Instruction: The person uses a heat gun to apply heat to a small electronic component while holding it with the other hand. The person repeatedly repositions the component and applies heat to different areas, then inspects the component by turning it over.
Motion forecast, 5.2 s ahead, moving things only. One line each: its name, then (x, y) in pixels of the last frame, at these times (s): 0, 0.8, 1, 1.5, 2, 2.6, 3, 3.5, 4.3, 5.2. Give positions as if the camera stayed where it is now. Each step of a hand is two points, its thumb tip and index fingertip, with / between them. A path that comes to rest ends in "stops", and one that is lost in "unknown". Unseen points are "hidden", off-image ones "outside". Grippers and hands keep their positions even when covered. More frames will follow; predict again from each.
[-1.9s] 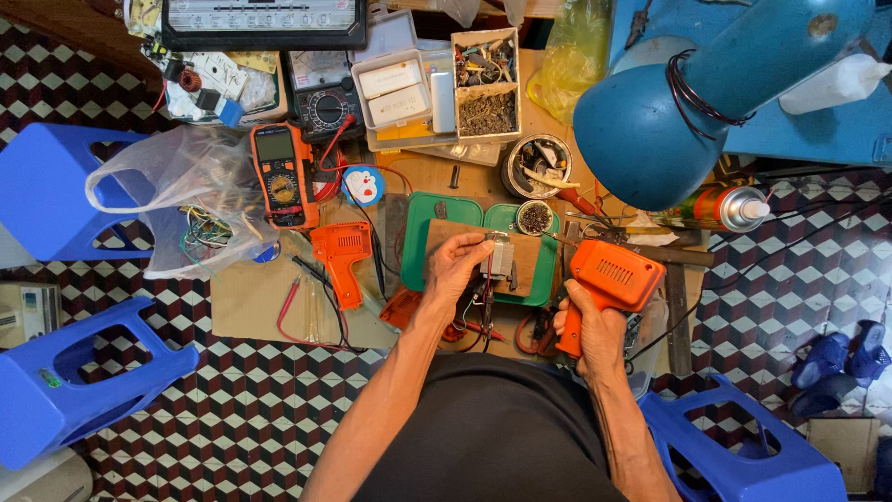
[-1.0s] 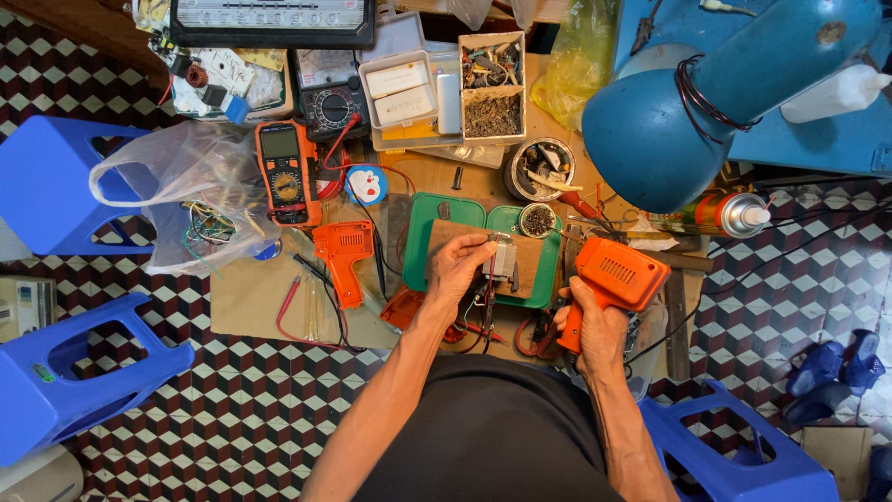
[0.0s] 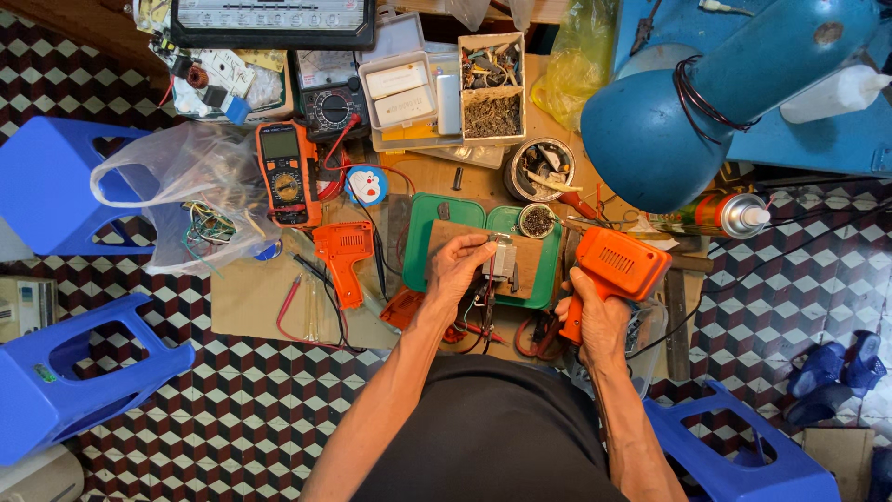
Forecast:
orange soldering gun: (616, 268) (605, 276) (593, 282) (582, 280) (584, 280) (581, 280) (580, 279) (580, 278) (604, 277) (582, 275)
right hand: (576, 273)/(574, 271) (564, 284)/(561, 286) (551, 295)/(550, 300) (542, 294)/(545, 295) (543, 293)/(546, 293) (541, 295)/(544, 292) (541, 294)/(543, 293) (541, 295)/(543, 292) (560, 285)/(551, 295) (542, 290)/(543, 291)

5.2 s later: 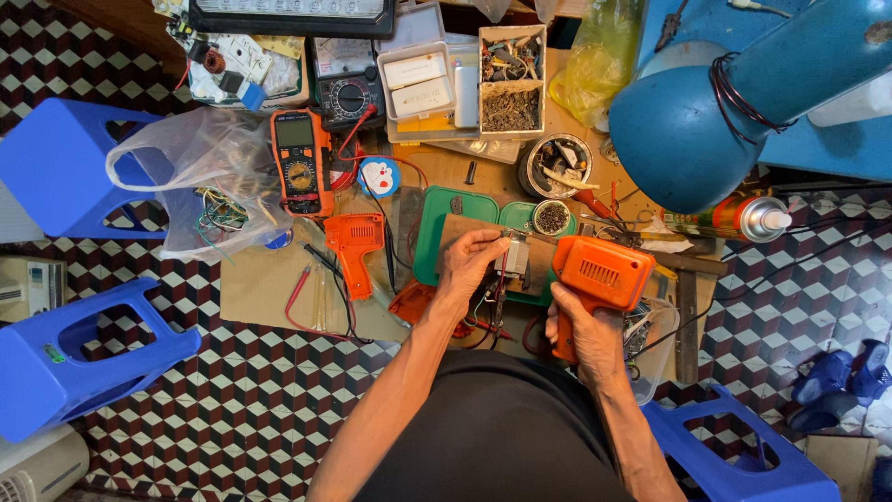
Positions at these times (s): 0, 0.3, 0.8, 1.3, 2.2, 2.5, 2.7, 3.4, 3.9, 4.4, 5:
orange soldering gun: (599, 276) (597, 275) (631, 287) (739, 375) (641, 346) (637, 353) (637, 354) (653, 364) stops
right hand: (557, 290)/(557, 290) (555, 289)/(556, 288) (583, 291)/(572, 296) (693, 359)/(704, 356) (653, 381)/(689, 363) (654, 388)/(687, 362) (654, 389)/(686, 362) (671, 377)/(706, 357) (563, 274)/(557, 274) (536, 306)/(531, 304) (531, 332)/(523, 331)

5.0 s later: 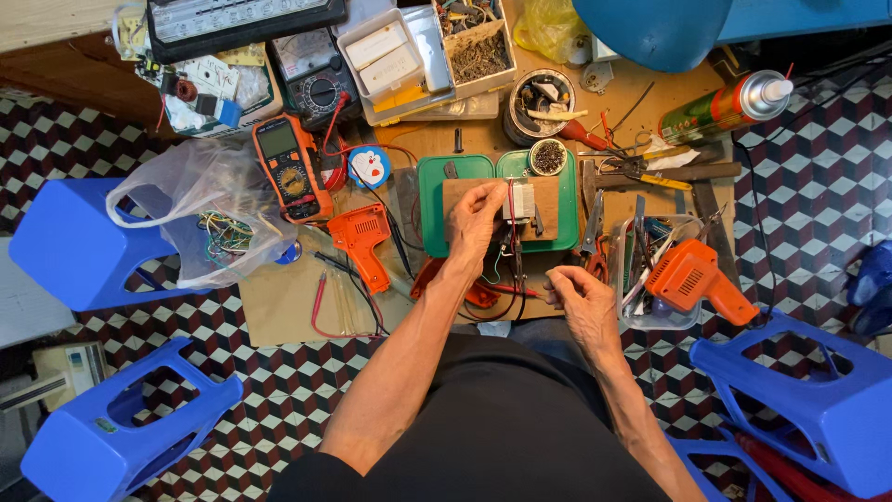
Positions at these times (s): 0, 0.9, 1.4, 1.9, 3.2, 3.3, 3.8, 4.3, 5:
left hand: (501, 189)/(497, 189) (501, 251)/(495, 247) (501, 245)/(501, 251) (498, 243)/(494, 260) (499, 249)/(498, 237) (498, 250)/(495, 241) (469, 249)/(482, 243) (473, 265)/(484, 246) (491, 266)/(501, 241)
right hand: (554, 274)/(545, 277) (538, 285)/(526, 264) (536, 285)/(521, 266) (536, 283)/(521, 266) (536, 280)/(518, 267) (534, 278)/(518, 267) (541, 282)/(534, 261) (518, 286)/(517, 266) (517, 285)/(516, 273)

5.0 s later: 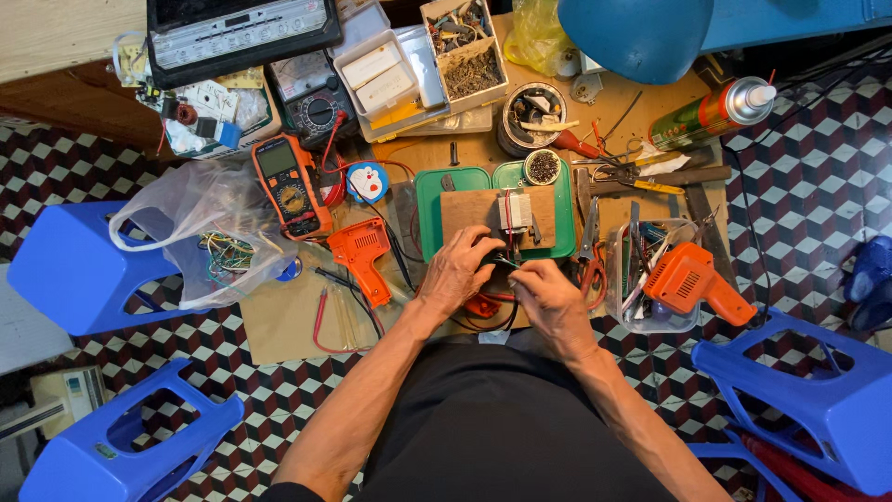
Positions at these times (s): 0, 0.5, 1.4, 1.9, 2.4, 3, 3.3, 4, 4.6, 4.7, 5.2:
left hand: (488, 268)/(497, 243) (498, 259)/(488, 243) (517, 225)/(509, 226) (508, 220)/(504, 223) (516, 210)/(509, 220) (526, 222)/(481, 211) (526, 222)/(489, 199) (532, 224)/(522, 212) (532, 217)/(527, 215) stops
right hand: (514, 285)/(513, 273) (537, 209)/(540, 211) (515, 206)/(520, 216) (527, 197)/(522, 200) (531, 198)/(527, 203) (515, 202)/(518, 200) (517, 203)/(513, 199) (535, 207)/(531, 206) (535, 212)/(535, 208) (538, 210)/(534, 208) (546, 201)/(532, 209)

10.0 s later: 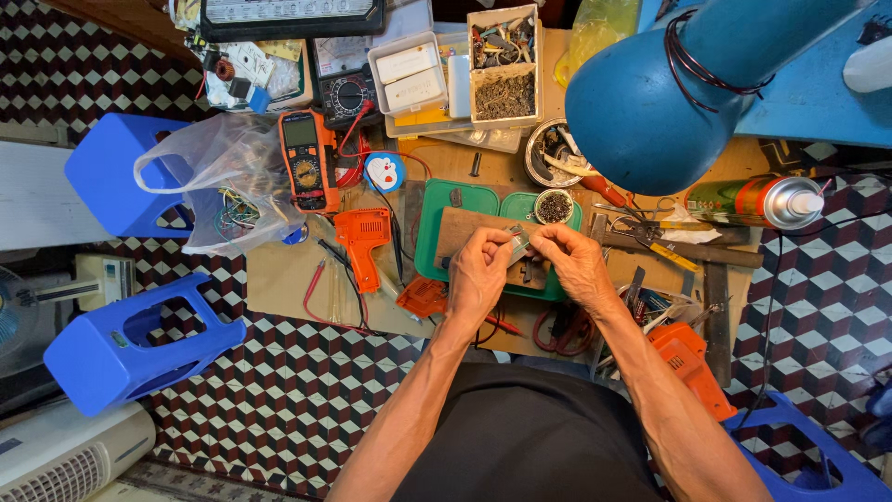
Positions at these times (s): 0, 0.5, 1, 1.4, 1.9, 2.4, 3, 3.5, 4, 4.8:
left hand: (510, 245)/(505, 241) (515, 252)/(489, 242) (517, 266)/(507, 251) (516, 266)/(514, 253) (516, 250)/(488, 238) (516, 250)/(486, 238) (516, 249)/(486, 237) (516, 252)/(487, 239) (517, 253)/(493, 236) (517, 252)/(496, 238)

